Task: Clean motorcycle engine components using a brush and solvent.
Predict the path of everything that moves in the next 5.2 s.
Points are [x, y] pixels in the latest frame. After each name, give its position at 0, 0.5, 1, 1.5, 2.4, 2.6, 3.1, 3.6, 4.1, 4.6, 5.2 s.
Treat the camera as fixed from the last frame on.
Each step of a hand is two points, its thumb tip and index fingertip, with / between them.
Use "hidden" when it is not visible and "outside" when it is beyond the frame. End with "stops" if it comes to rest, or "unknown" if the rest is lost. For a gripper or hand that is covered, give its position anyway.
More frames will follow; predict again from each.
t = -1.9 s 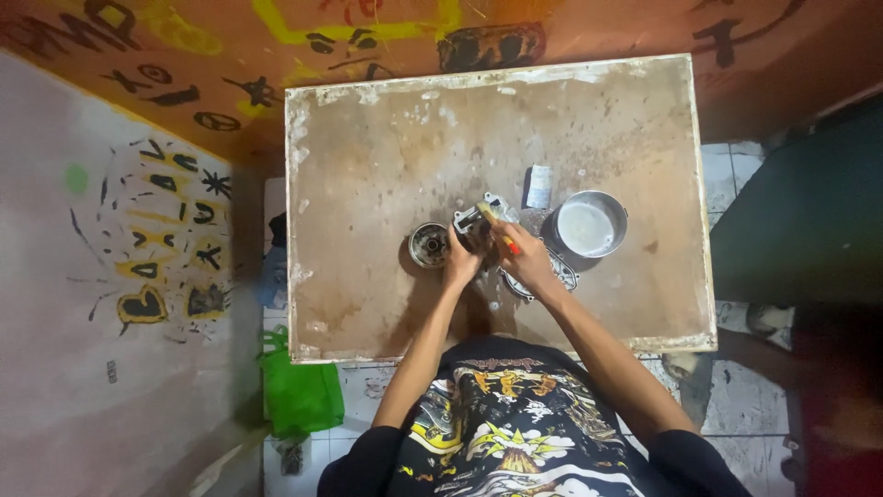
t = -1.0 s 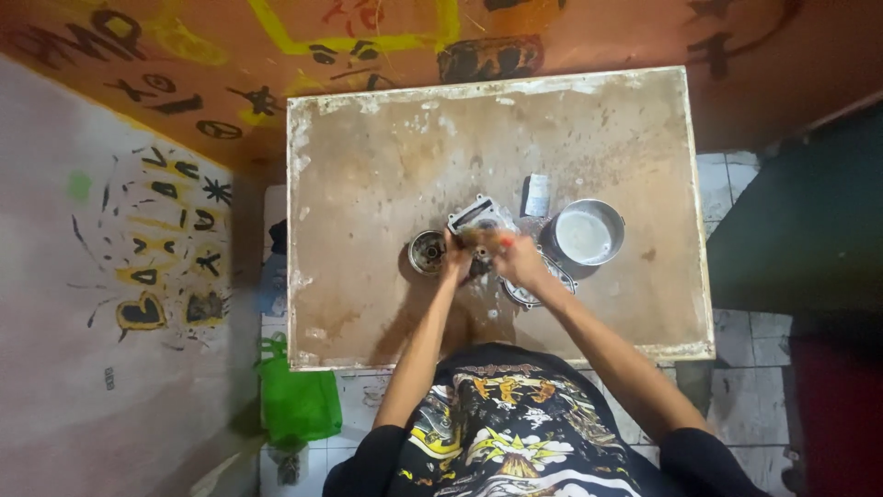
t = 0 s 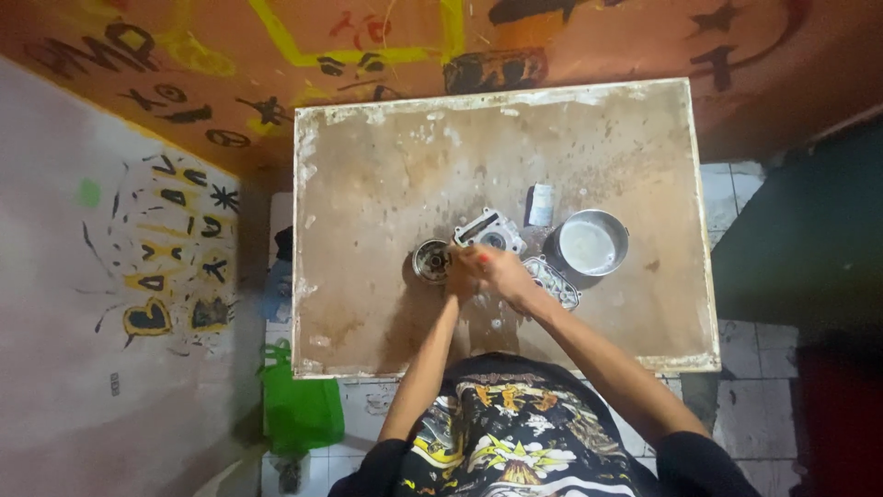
paintbrush with red-tipped wooden handle: [469, 253] [466, 250] [494, 256] [490, 250] [615, 245] [618, 256] [624, 251] [567, 249] [519, 255] [497, 275] [501, 279]
right hand: [476, 280]/[464, 252] [474, 276]/[464, 249] [507, 281]/[491, 258] [492, 267]/[484, 252] [618, 235]/[626, 238] [612, 248]/[620, 261] [625, 250]/[626, 247] [586, 248]/[583, 243] [524, 265]/[514, 255] [502, 294]/[492, 279] [508, 289]/[495, 285]

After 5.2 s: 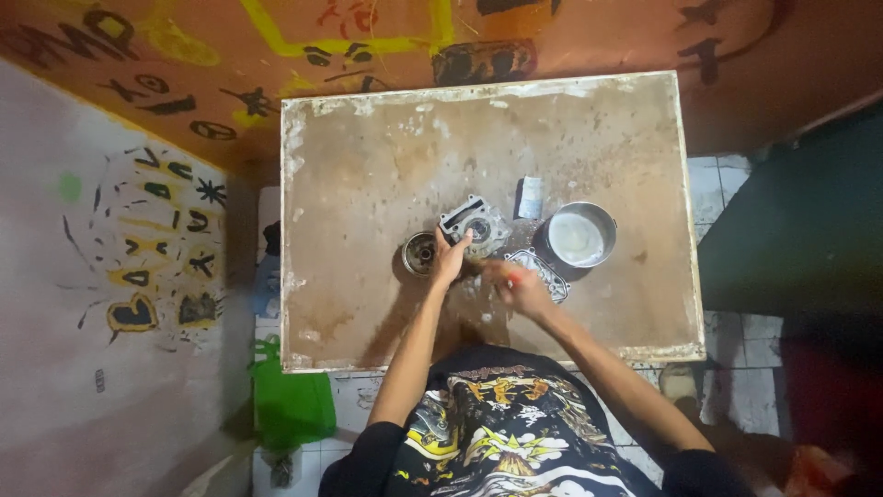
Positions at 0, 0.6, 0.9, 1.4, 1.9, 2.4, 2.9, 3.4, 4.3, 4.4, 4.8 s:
paintbrush with red-tipped wooden handle: [493, 272] [497, 261] [511, 240] [537, 228] [538, 222] [526, 220] [493, 232] [488, 235] [523, 228] [506, 240] [530, 227]
right hand: [499, 282]/[486, 278] [505, 276]/[494, 261] [520, 249]/[510, 244] [533, 234]/[522, 217] [534, 225]/[531, 216] [521, 229]/[514, 212] [502, 247]/[488, 224] [493, 249]/[481, 228] [518, 230]/[514, 216] [507, 247]/[499, 237] [522, 224]/[523, 217]

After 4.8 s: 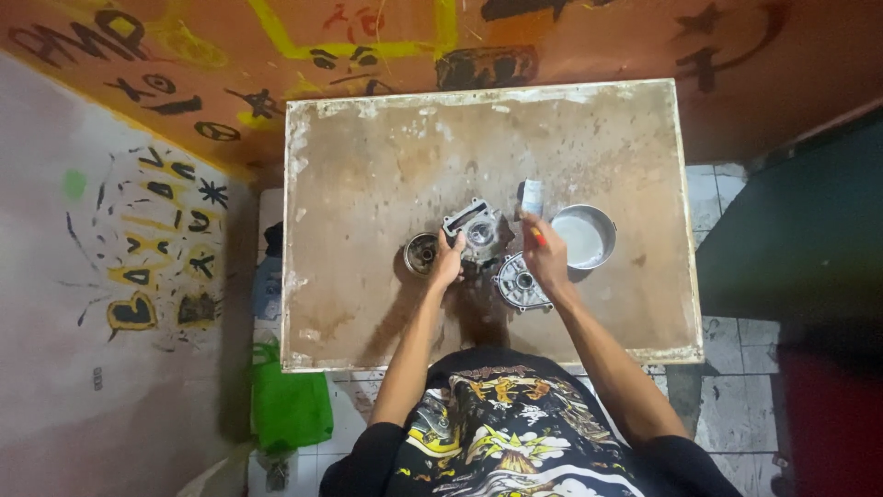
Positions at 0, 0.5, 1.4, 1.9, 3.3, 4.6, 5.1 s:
paintbrush with red-tipped wooden handle: [533, 229] [519, 228] [488, 256] [487, 253] [483, 219] [466, 241] [478, 228]
right hand: [525, 226]/[525, 219] [520, 234]/[513, 221] [491, 271]/[481, 259] [493, 269]/[482, 254] [487, 235]/[476, 205] [475, 243]/[456, 234] [475, 248]/[466, 227]

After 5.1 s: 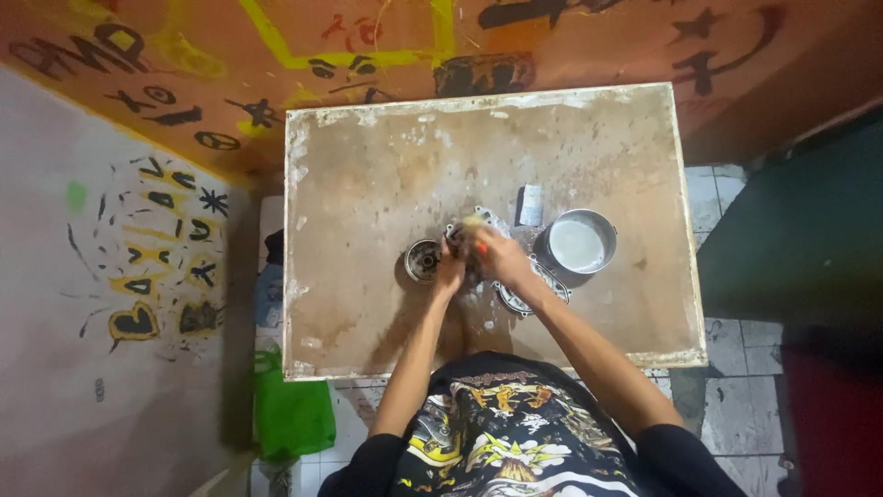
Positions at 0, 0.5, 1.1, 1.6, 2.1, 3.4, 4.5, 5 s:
paintbrush with red-tipped wooden handle: [476, 235] [504, 243] [496, 274] [487, 278] [487, 279] [504, 253] [488, 271] [503, 261]
left hand: [465, 236]/[458, 231] [465, 244]/[446, 230] [464, 244]/[441, 233] [463, 240]/[442, 226] [463, 240]/[439, 226] [467, 241]/[444, 230] stops
right hand: [473, 255]/[464, 234] [507, 261]/[498, 243] [499, 292]/[485, 268] [498, 298]/[481, 276] [494, 305]/[475, 277] [507, 271]/[499, 255] [489, 283]/[487, 273] [502, 273]/[499, 252]

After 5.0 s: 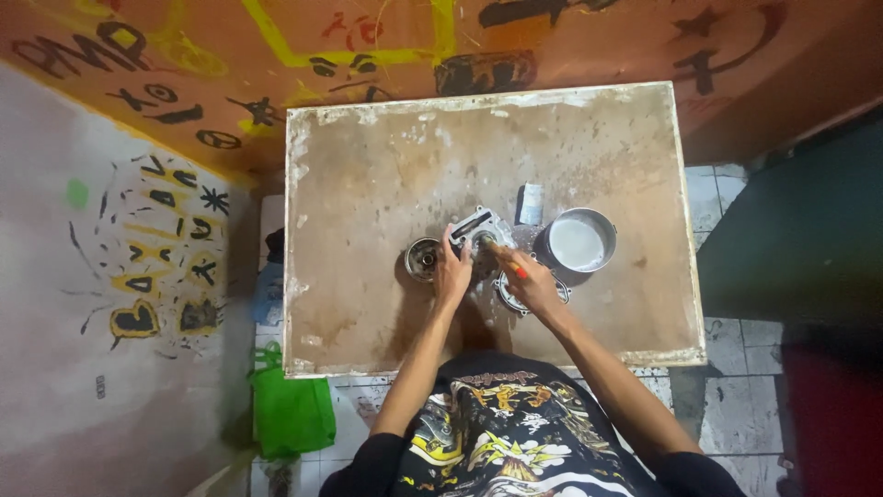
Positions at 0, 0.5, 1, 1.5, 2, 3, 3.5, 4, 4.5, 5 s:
paintbrush with red-tipped wooden handle: [502, 257] [506, 251] [506, 250] [534, 232] [514, 244] [514, 242] [526, 227] [519, 227] [523, 225] [506, 226]
left hand: [469, 243]/[447, 224] [487, 283]/[472, 223] [491, 259]/[466, 221] [484, 266]/[459, 219] [486, 264]/[460, 217] [486, 269]/[461, 226] [487, 269]/[460, 227] [489, 266]/[462, 225] [491, 269]/[465, 227] [474, 263]/[464, 228]
right hand: [502, 270]/[498, 249] [503, 259]/[503, 246] [501, 254]/[501, 243] [524, 238]/[525, 227] [521, 239]/[512, 250] [514, 249]/[509, 244] [520, 233]/[519, 223] [515, 246]/[512, 218] [524, 237]/[516, 221] [507, 236]/[498, 219]

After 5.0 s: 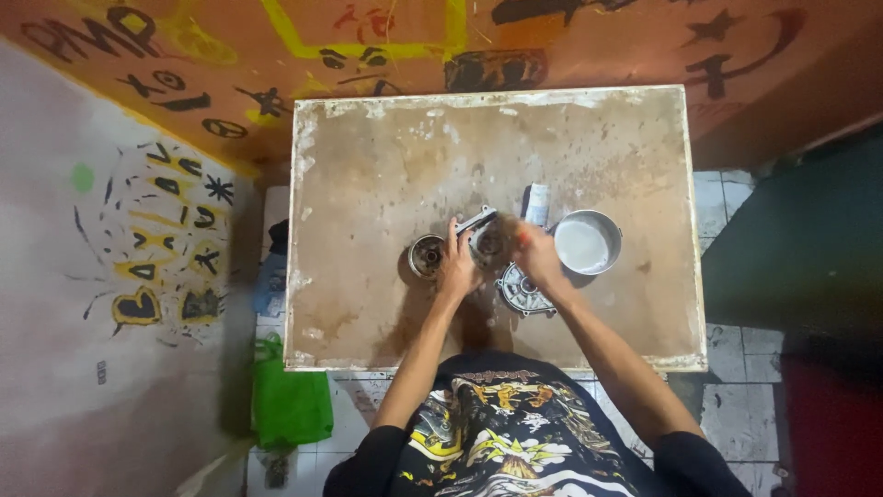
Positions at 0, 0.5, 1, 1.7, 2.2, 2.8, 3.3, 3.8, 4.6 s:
paintbrush with red-tipped wooden handle: [513, 229] [507, 237] [513, 244] [499, 263] [492, 262] [512, 242] [505, 242] [515, 254] [598, 247]
left hand: [478, 264]/[469, 229] [468, 254]/[461, 232] [490, 267]/[464, 228] [476, 266]/[460, 226] [464, 271]/[460, 229] [490, 269]/[460, 227] [483, 267]/[461, 228] [495, 271]/[463, 227] [492, 270]/[460, 225]
right hand: [513, 239]/[505, 221] [508, 250]/[504, 225] [517, 259]/[508, 241] [509, 272]/[493, 267] [500, 280]/[486, 268] [521, 254]/[509, 237] [510, 251]/[504, 240] [516, 263]/[506, 250] [596, 245]/[598, 244]

